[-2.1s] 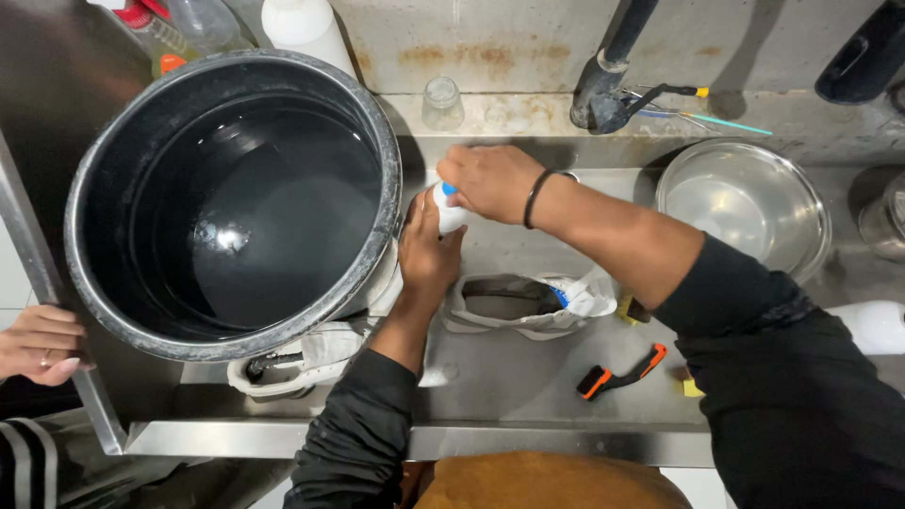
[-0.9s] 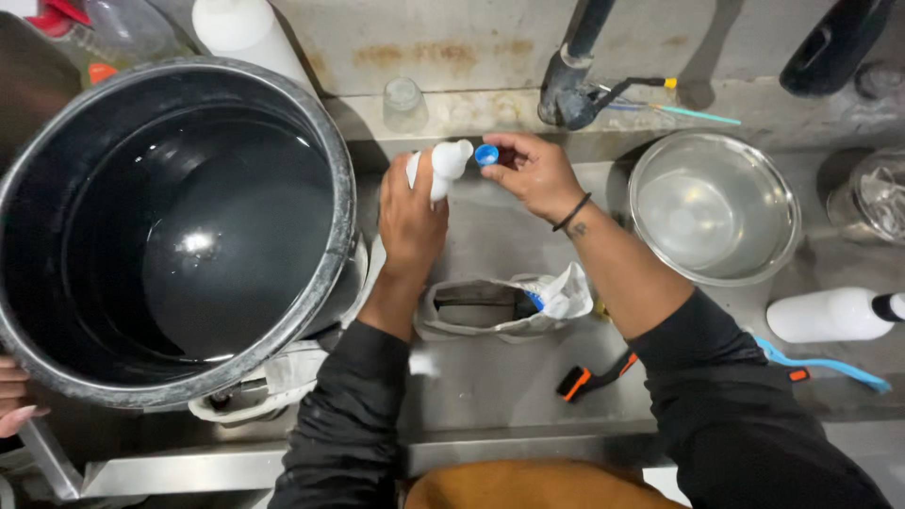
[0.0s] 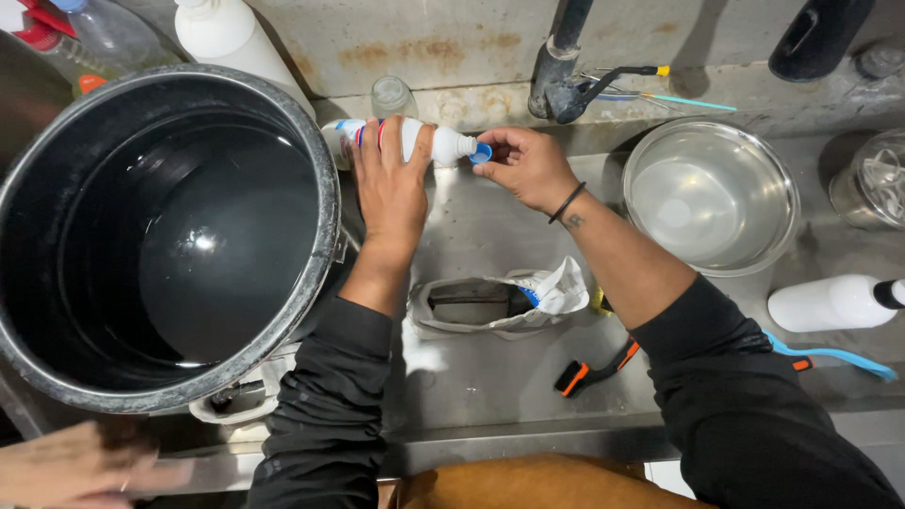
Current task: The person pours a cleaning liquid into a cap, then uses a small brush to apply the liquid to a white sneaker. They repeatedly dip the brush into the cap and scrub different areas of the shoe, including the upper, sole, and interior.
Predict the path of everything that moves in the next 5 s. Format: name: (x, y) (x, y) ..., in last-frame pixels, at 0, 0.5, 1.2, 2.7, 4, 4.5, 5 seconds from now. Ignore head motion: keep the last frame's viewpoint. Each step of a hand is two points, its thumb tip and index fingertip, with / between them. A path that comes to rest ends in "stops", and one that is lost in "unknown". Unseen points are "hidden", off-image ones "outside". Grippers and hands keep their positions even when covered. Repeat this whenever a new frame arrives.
white cleaner bottle with red and blue label: (396, 143) (393, 134) (391, 128) (393, 124) (326, 57) (322, 57) (330, 73)
small blue bottle cap: (481, 153) (483, 149) (483, 150) (479, 139) (471, 113) stops
left hand: (417, 150)/(429, 127) (421, 141)/(433, 122) (426, 133)/(437, 120) (421, 131)/(430, 107) (345, 81)/(293, 46) (345, 76)/(291, 42) (384, 115)/(331, 75)
right hand: (476, 169)/(480, 137) (479, 167)/(484, 133) (478, 167)/(483, 135) (475, 156)/(479, 124) (469, 125)/(467, 107) (487, 145)/(483, 134) (676, 97)/(667, 102)

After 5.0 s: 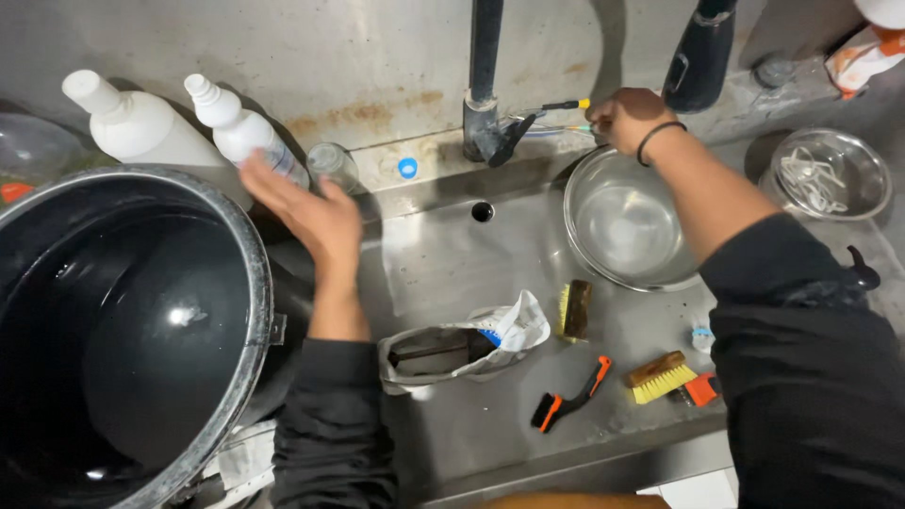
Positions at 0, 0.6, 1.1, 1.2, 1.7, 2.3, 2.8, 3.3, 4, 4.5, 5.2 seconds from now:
thin teal paintbrush: (587, 130) (593, 127) (617, 104) (627, 118) (654, 217) (684, 177) (618, 261) (621, 299) (616, 301) (579, 224) (421, 136)
white and grey sneaker: (464, 348) (464, 348) (469, 345) (472, 345) (476, 351) (458, 372) (462, 366) (450, 376) (423, 379) (425, 384) (418, 392)
left hand: (316, 183)/(254, 155) (430, 323)/(437, 302) (438, 353)/(447, 332) (441, 355)/(448, 335) (442, 361)/(452, 356) (425, 364)/(438, 359) (420, 327)/(389, 314) (426, 337)/(396, 305) (367, 355)/(391, 343) (394, 343)/(403, 327) (372, 322)/(386, 343)
right hand: (599, 126)/(592, 130) (613, 125)/(611, 137) (637, 110)/(636, 98) (643, 136)/(631, 146) (639, 224)/(641, 225) (681, 166)/(670, 186) (622, 256)/(610, 254) (626, 297)/(615, 290) (626, 295)/(614, 289) (561, 215)/(554, 230) (420, 122)/(424, 129)

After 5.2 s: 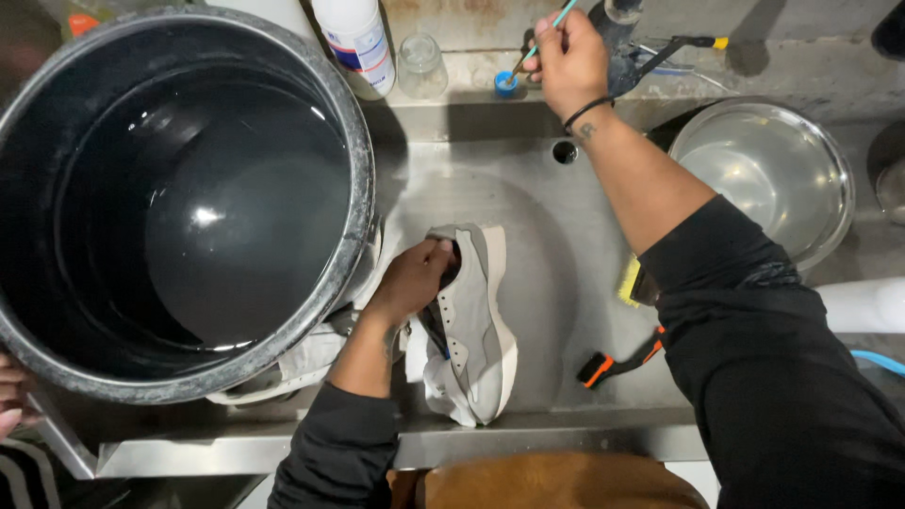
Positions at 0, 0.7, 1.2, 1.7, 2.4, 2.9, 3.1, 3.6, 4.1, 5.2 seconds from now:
thin teal paintbrush: (542, 40) (539, 28) (545, 28) (544, 40) (668, 239) (692, 232) (681, 234) (684, 235) (648, 240) (583, 273)
white and grey sneaker: (470, 322) (477, 321) (480, 321) (481, 320) (496, 314) (500, 319) (501, 319) (496, 316) (524, 293) (528, 320)
left hand: (446, 241)/(451, 267) (479, 283)/(460, 301) (461, 297)/(463, 294) (465, 294)/(467, 291) (474, 290)/(479, 274) (499, 314)/(466, 275) (493, 316)/(469, 300) (484, 308)/(477, 281) (491, 271)/(500, 255) (496, 288)/(506, 279)
right hand: (542, 22)/(543, 34) (529, 22)/(535, 35) (541, 13)/(543, 23) (543, 22)/(542, 31) (649, 235)/(661, 239) (680, 225)/(686, 225) (668, 227)/(674, 230) (665, 230)/(674, 229) (633, 233)/(641, 234) (561, 277)/(569, 273)

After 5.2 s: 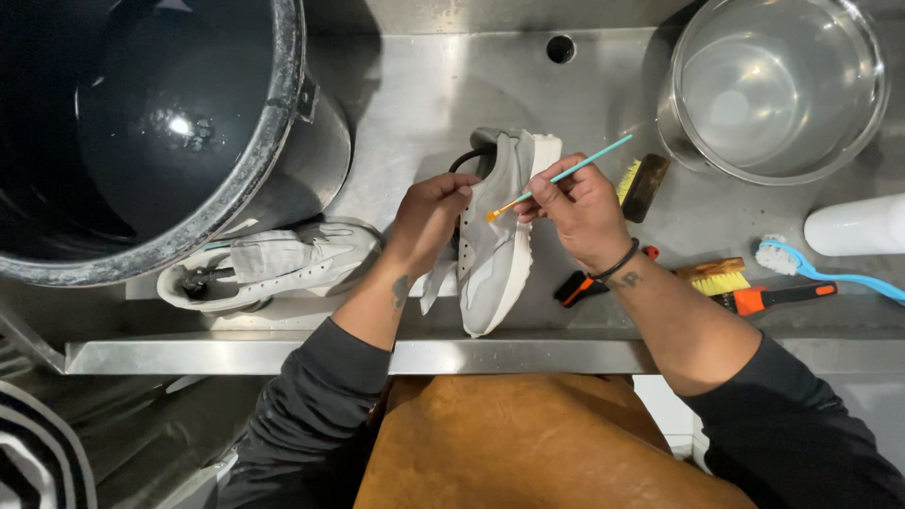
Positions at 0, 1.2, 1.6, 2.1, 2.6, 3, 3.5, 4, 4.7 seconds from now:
thin teal paintbrush: (559, 177) (568, 170) (557, 178) (557, 180) (550, 207) (549, 206) (554, 201) (546, 212) (549, 199)
right hand: (535, 181)/(544, 178) (540, 173)/(548, 173) (528, 184)/(536, 181) (531, 185)/(537, 183) (515, 210)/(526, 208) (513, 204)/(524, 204) (519, 197)/(528, 199) (508, 208)/(519, 208) (522, 191)/(524, 193)

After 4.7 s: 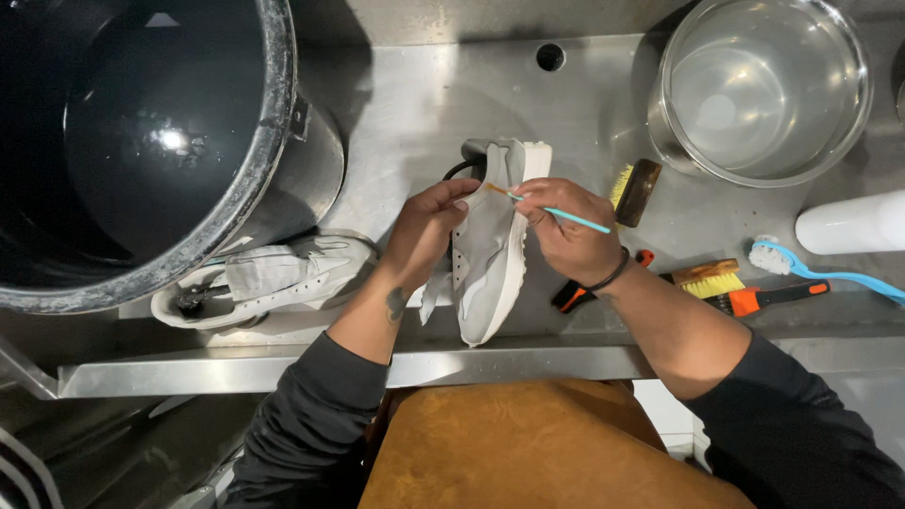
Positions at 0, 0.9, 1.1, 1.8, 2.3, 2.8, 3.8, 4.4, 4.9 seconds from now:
thin teal paintbrush: (546, 208) (535, 236) (545, 230) (548, 213) outside outside hidden (549, 180) (551, 175)
left hand: (464, 205)/(476, 182) (460, 206)/(470, 191) (465, 204)/(471, 193) (463, 200)/(472, 190) (457, 200)/(471, 192) (458, 202)/(478, 201) (458, 202)/(467, 194) stops
right hand: (518, 201)/(521, 203) (503, 235)/(504, 237) (508, 231)/(515, 229) (509, 217)/(522, 219) outside outside unknown

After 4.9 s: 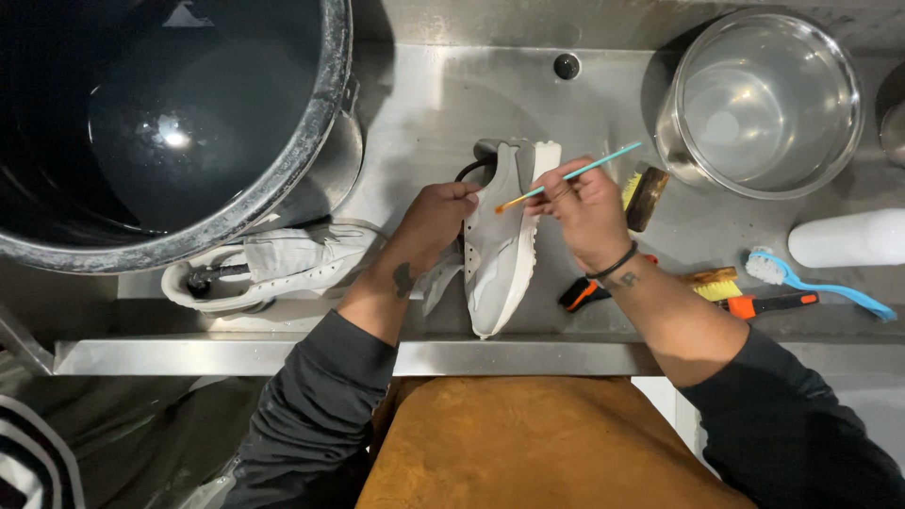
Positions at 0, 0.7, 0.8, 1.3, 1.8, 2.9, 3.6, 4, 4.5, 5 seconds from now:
thin teal paintbrush: (568, 177) (571, 178) (560, 185) (567, 175) (565, 192) outside outside outside outside hidden
white and grey sneaker: (503, 238) (503, 239) (503, 239) (499, 237) (502, 236) (493, 233) stops
left hand: (477, 195)/(481, 186) (478, 194)/(482, 185) (479, 194)/(482, 184) (477, 196)/(483, 186) (476, 195)/(480, 189) (474, 187)/(480, 210) (474, 181)/(449, 209) (471, 184)/(460, 211) (474, 181)/(446, 209) (469, 178)/(456, 198)
right hand: (549, 175)/(548, 179) (551, 177)/(552, 178) (543, 183)/(545, 184) (544, 179)/(545, 183) (534, 193)/(536, 200) outside outside outside outside unknown

